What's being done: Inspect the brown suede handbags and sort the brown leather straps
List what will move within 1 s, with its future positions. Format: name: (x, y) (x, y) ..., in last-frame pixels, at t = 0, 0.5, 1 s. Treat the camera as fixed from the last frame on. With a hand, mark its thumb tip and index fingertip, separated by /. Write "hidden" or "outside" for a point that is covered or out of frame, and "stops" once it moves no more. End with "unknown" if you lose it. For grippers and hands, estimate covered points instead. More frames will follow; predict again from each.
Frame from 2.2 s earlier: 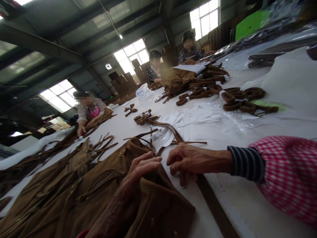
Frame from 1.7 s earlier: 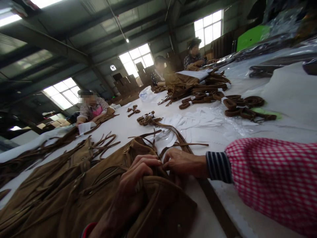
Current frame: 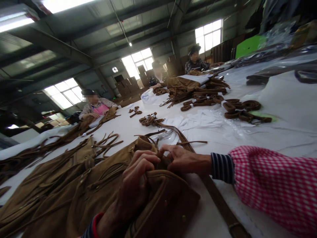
brown suede handbag: (116, 190) (122, 184) (127, 200)
left hand: (155, 175)/(151, 177) (156, 167)/(153, 179) (154, 176)/(159, 189)
right hand: (168, 172)/(159, 160) (180, 180)/(169, 174) (177, 184)/(170, 176)

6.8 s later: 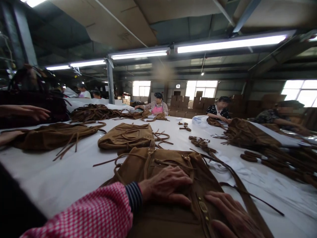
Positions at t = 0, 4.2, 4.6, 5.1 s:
brown suede handbag: (127, 138) (169, 219) (166, 215) (176, 211)
right hand: (215, 221)/(206, 200) outside outside outside

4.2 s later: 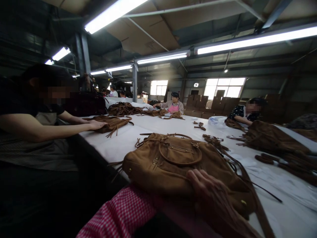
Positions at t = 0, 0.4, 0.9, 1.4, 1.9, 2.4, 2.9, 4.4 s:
brown suede handbag: (181, 169) (177, 166) (181, 168) (184, 166) (189, 167) (187, 158) (184, 161) (184, 159)
right hand: (197, 195)/(187, 187) (195, 209)/(185, 190) (212, 201)/(205, 195) (246, 202)/(239, 177) (242, 185)/(246, 177) (232, 163)/(243, 166) (226, 171)/(232, 172) (196, 164)/(205, 167)

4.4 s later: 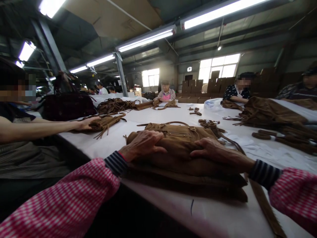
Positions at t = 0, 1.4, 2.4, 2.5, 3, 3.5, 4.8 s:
brown suede handbag: (176, 151) (181, 143) (175, 147) (174, 145) (186, 143) (180, 142) (176, 149)
left hand: (167, 152)/(158, 144) (166, 139)/(158, 139) (199, 153)/(188, 150) (199, 152)/(189, 149) (238, 135)/(219, 135) (221, 135)/(218, 135) (215, 171)/(229, 165)
right hand: (190, 154)/(200, 155) (206, 148)/(207, 150) (237, 162)/(233, 152) (234, 165)/(228, 155) (229, 149)/(220, 139) unknown

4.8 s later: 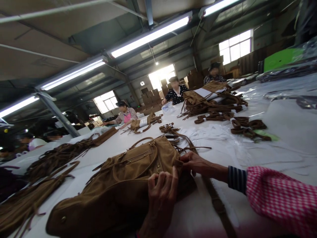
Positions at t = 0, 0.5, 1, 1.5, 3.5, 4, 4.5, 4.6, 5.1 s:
brown suede handbag: (129, 184) (127, 184) (129, 184) (133, 181) (121, 193) (118, 198) (128, 187) (129, 187) (131, 184)
left hand: (170, 181)/(176, 168) (171, 187)/(180, 173) (168, 185)/(174, 172) (147, 196)/(146, 183) (160, 205)/(155, 199) outside/(67, 233) (86, 201)/(86, 197) (86, 204)/(85, 203) (70, 205)/(56, 222)
right hand: (178, 167)/(181, 171) (185, 157)/(184, 155) (181, 165)/(180, 158) (181, 171)/(176, 173) (85, 208)/(85, 204) (92, 234)/(95, 211) (108, 190)/(109, 188) (106, 195)/(109, 190) (109, 186)/(112, 183)

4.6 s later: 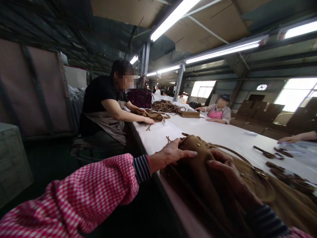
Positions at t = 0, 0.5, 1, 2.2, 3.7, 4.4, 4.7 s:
brown suede handbag: (238, 185) (242, 186) (240, 187) (232, 185) (229, 182) (224, 180) (216, 174)
left hand: (199, 153)/(188, 148) (191, 142)/(177, 141) (193, 151)/(187, 152) (179, 158)/(185, 145) (171, 160)/(177, 164) (185, 170)/(184, 164) (185, 169)/(184, 163)
right hand: (207, 162)/(206, 159) (212, 158)/(209, 156) (210, 160)/(210, 159) (194, 169)/(194, 168) (187, 186)/(182, 168) (186, 182)/(177, 176) (171, 150)/(172, 152)

